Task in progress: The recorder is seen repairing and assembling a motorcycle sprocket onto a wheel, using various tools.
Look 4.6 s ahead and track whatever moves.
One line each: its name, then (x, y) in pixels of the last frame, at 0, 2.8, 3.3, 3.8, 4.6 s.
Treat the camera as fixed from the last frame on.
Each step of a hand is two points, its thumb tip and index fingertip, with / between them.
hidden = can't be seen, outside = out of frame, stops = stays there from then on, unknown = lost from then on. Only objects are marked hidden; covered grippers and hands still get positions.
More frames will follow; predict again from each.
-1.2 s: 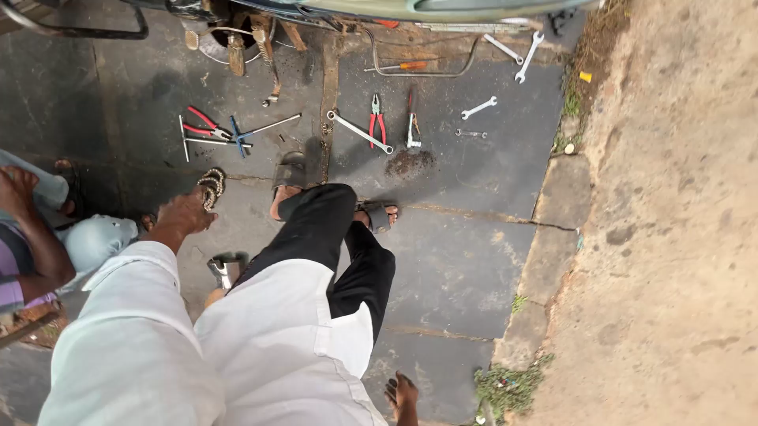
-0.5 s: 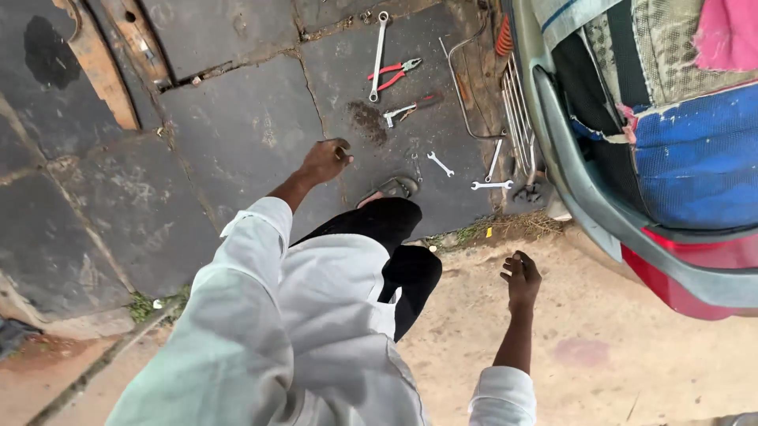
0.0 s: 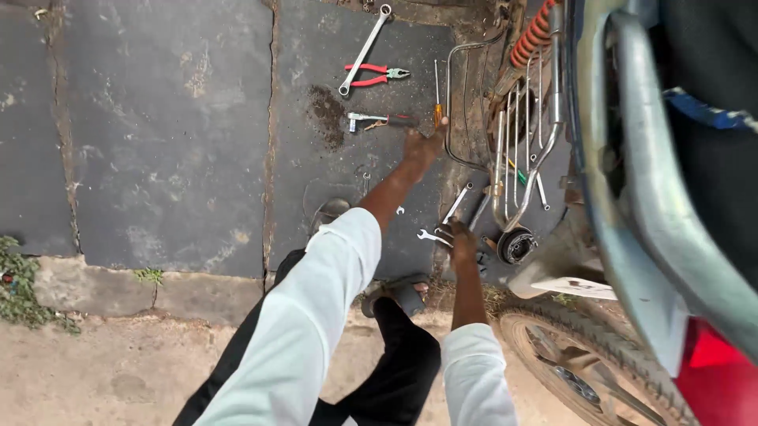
steel hammer: (478, 213) (485, 156) (428, 188) (367, 182) (367, 182)
left hand: (448, 122)/(419, 128) (373, 33)/(374, 37) unknown
right hand: (457, 219)/(451, 217) (504, 148)/(515, 158) (435, 187)/(451, 179) (463, 123)/(477, 112) (481, 115)/(490, 106)

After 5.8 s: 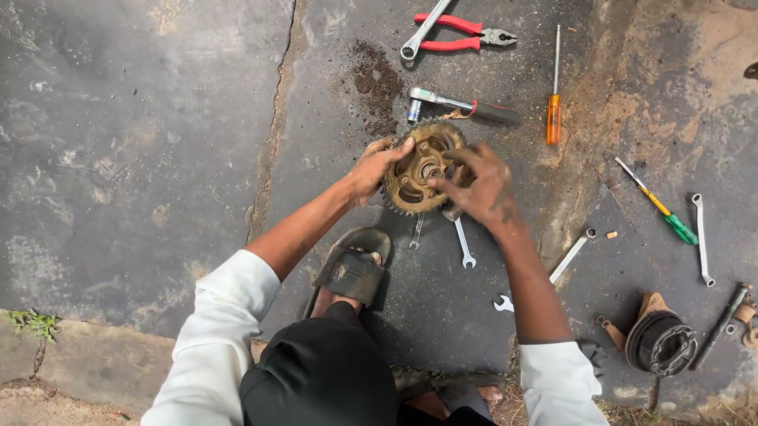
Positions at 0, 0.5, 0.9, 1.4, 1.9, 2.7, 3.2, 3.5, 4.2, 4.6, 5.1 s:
sprocket with hub: (426, 168) (412, 147) (414, 151) (415, 167) (416, 162) (412, 164) (385, 180) (364, 176) (348, 182) (355, 187) (357, 190)
ratchet wrench with socket: (464, 106) (464, 106) (464, 106) (464, 106) (464, 106) (464, 106) (464, 106) (446, 95) (476, 126) (487, 135) (507, 186)
rusty axle nut: (431, 173) (460, 167) (452, 173) stops
threaded axle sleeve: hidden (417, 153) (415, 160) (418, 177) (424, 178) (415, 183) (395, 197) (378, 191) (358, 190) (364, 196) (354, 205)
left hand: (409, 144)/(397, 144) (390, 125)/(383, 129) (382, 134)/(398, 135) (395, 147)/(392, 157) (404, 171)/(400, 146) (400, 166)/(394, 146) (375, 184)/(363, 168) (357, 169)/(346, 167) (332, 161)/(314, 166) (348, 168)/(332, 164) (351, 162)/(335, 162)
right hand: (441, 172)/(455, 151) (458, 180)/(464, 161) (445, 176)/(461, 160) (418, 187)/(426, 172) (425, 185)/(432, 171) (416, 196)/(422, 182) (407, 199)/(411, 189) (455, 129)/(456, 100) (490, 151)/(493, 133) (491, 150)/(489, 133) (501, 211)/(513, 196)

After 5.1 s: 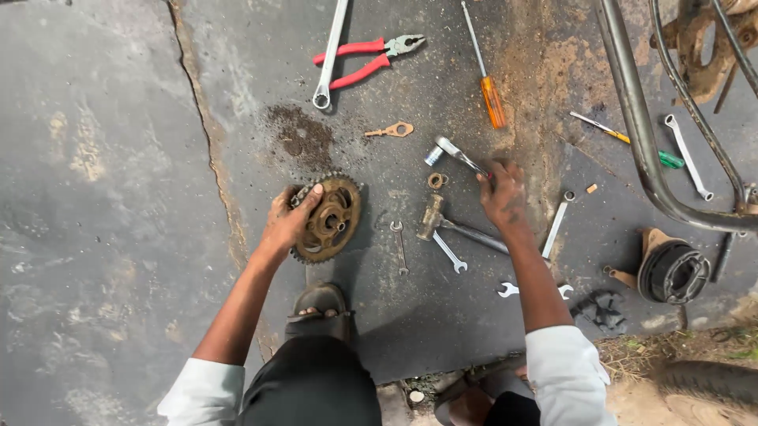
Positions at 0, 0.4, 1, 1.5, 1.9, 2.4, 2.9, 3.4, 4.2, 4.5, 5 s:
steel hammer: (462, 230) (462, 230) (462, 230) (462, 230) (462, 230) (462, 230) (462, 230) (462, 230) (462, 230) (452, 173) (358, 186)
sprocket with hub: (326, 218) (329, 215) (336, 206) (342, 188) (325, 185) (350, 192) (376, 188) (366, 191) (330, 153) (328, 150) (327, 142)
ratchet wrench with socket: (467, 161) (443, 140) stops
threaded axle sleeve: (335, 224) (339, 222) (348, 212) hidden hidden hidden (355, 189) (342, 195) hidden hidden hidden
left hand: (316, 188)/(305, 189) (331, 192)/(312, 190) (338, 182)/(314, 176) (334, 176)/(312, 164) (318, 182)/(301, 168) (331, 181)/(329, 166) (357, 201)/(349, 171) (353, 210)/(346, 178) (327, 152)/(321, 117) (321, 147)/(299, 122) (320, 118)/(293, 111)
right hand: (476, 177)/(482, 160) (452, 236)/(492, 178) (450, 219)/(478, 166) (345, 214)/(396, 204) (314, 225)/(335, 192) (334, 219)/(371, 184) (373, 216)/(389, 199) (360, 220)/(380, 192) (380, 163)/(400, 133) (439, 187)/(450, 163) (361, 174)/(379, 155)

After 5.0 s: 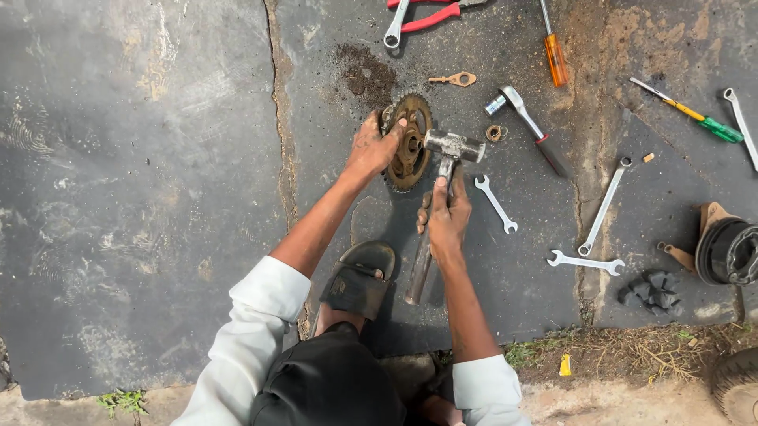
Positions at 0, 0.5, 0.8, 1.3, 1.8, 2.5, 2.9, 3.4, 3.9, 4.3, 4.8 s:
steel hammer: (441, 189) (470, 198) (450, 199) (492, 195) (431, 196) (507, 184) stops
sprocket with hub: (406, 142) (420, 146) (421, 139) (427, 141) (418, 134) (429, 144) (411, 140) (413, 147) (416, 149) (414, 146) (412, 138)
orange-handled screwdriver: (552, 43) (552, 43) (552, 43) (552, 43) (552, 43) (552, 43) outside (517, 114) (561, 167) (539, 195) (448, 170)
left hand: (406, 117)/(376, 108) (416, 121)/(399, 117) (417, 124)/(397, 117) (411, 123)/(396, 123) (409, 114)/(393, 112) (423, 135)/(397, 123) (403, 147)/(378, 133) (403, 153)/(376, 138) (402, 166)/(387, 146) (400, 150)/(386, 125) (397, 151)/(376, 124)
right hand: (442, 178)/(460, 162) (467, 186)/(479, 170) (453, 191)/(462, 177) (481, 184)/(485, 169) (433, 181)/(455, 159) (565, 104)/(567, 96) (548, 22)/outside (581, 99)/(550, 105) (632, 216)/(575, 192) (554, 159)/(542, 179) (425, 160)/(434, 146)

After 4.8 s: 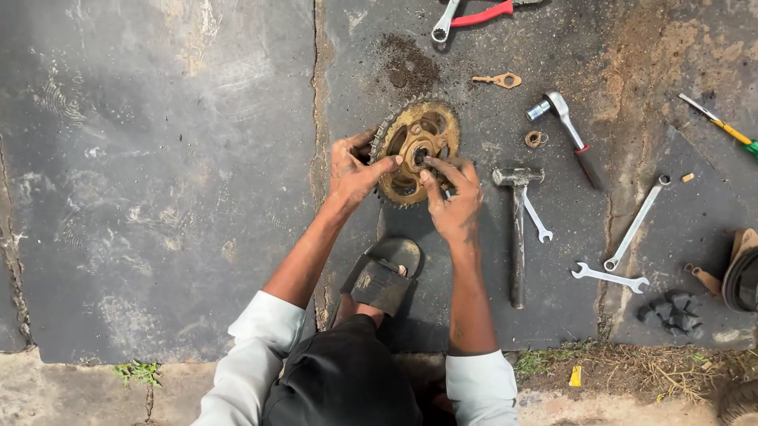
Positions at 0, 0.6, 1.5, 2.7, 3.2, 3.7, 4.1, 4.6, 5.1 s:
sprocket with hub: (417, 151) (409, 119) (407, 116) (399, 109) (399, 109) (411, 115) (400, 112) (409, 105) (408, 110)
orange-handled screwdriver: (448, 192) (452, 182) (411, 173) (450, 164) (399, 168) (377, 147) (299, 90) (291, 79) (306, 49)
metal spacer ring: hidden hidden hidden (414, 123) (412, 148) (412, 148) hidden hidden hidden
left hand: (400, 164)/(382, 134) (393, 128)/(370, 136) (389, 130)/(385, 83) (410, 138)/(411, 111) (418, 173)/(408, 157) (389, 118)/(386, 58) (395, 148)/(368, 57) (394, 136)/(379, 54) (393, 142)/(387, 60)
right hand: (428, 176)/(438, 162) (478, 193)/(476, 184) (421, 179)/(422, 165) (460, 188)/(479, 178) (450, 160)/(462, 154) (470, 171)/(476, 156) (468, 151)/(475, 137) (430, 149)/(430, 135) (459, 119)/(438, 108)

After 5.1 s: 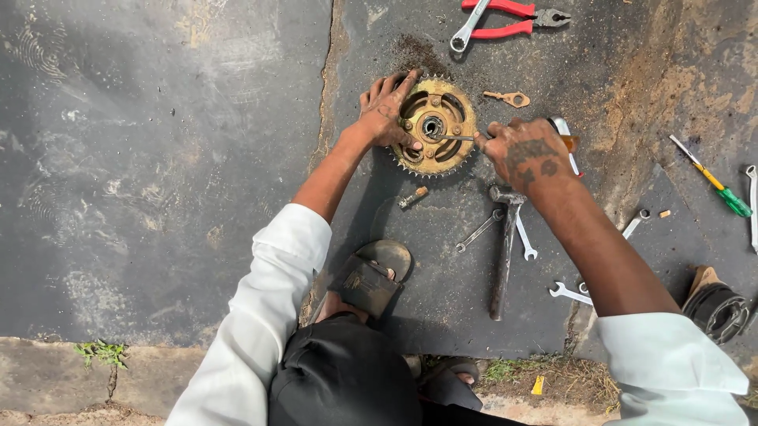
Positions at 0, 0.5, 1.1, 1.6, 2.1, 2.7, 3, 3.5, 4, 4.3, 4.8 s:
steel hammer: (507, 239) (507, 239) (507, 239) (507, 239) (507, 239) (507, 239) (507, 239) (507, 239) (507, 239) (507, 239) (503, 174)
sprocket with hub: (434, 125) (432, 124) (437, 116) (435, 127) (441, 142) (454, 149) (454, 151) (496, 168) stops
orange-handled screwdriver: (497, 140) (479, 102) (506, 118) (486, 213) hidden hidden hidden hidden (554, 351) stops
threaded axle sleeve: (413, 198) (413, 198) (413, 198) (413, 198) (413, 198) (413, 198) (413, 198) (416, 198) (546, 166) (444, 185) (387, 202)
metal spacer ring: hidden hidden hidden hidden hidden hidden hidden (411, 154) (347, 196) (340, 199) (326, 206)
left hand: (416, 157)/(419, 71) (415, 156)/(417, 68) (418, 150)/(418, 65) (429, 143)/(419, 128) (421, 117)/(409, 122) (413, 116)/(404, 124) (416, 121)/(404, 129) (406, 169)/(411, 158) (347, 211)/(354, 190) (377, 200)/(381, 174) (395, 208)/(395, 198)
right hand: (502, 151)/(477, 135) (494, 129)/(484, 129) (482, 131)/(484, 131) (485, 224)/(487, 206) (435, 146)/(444, 151) (433, 151)/(434, 157) (430, 150)/(436, 162) (436, 187)/(439, 179) (516, 184)/(552, 173) (436, 202)/(469, 182) (481, 173)/(485, 163)

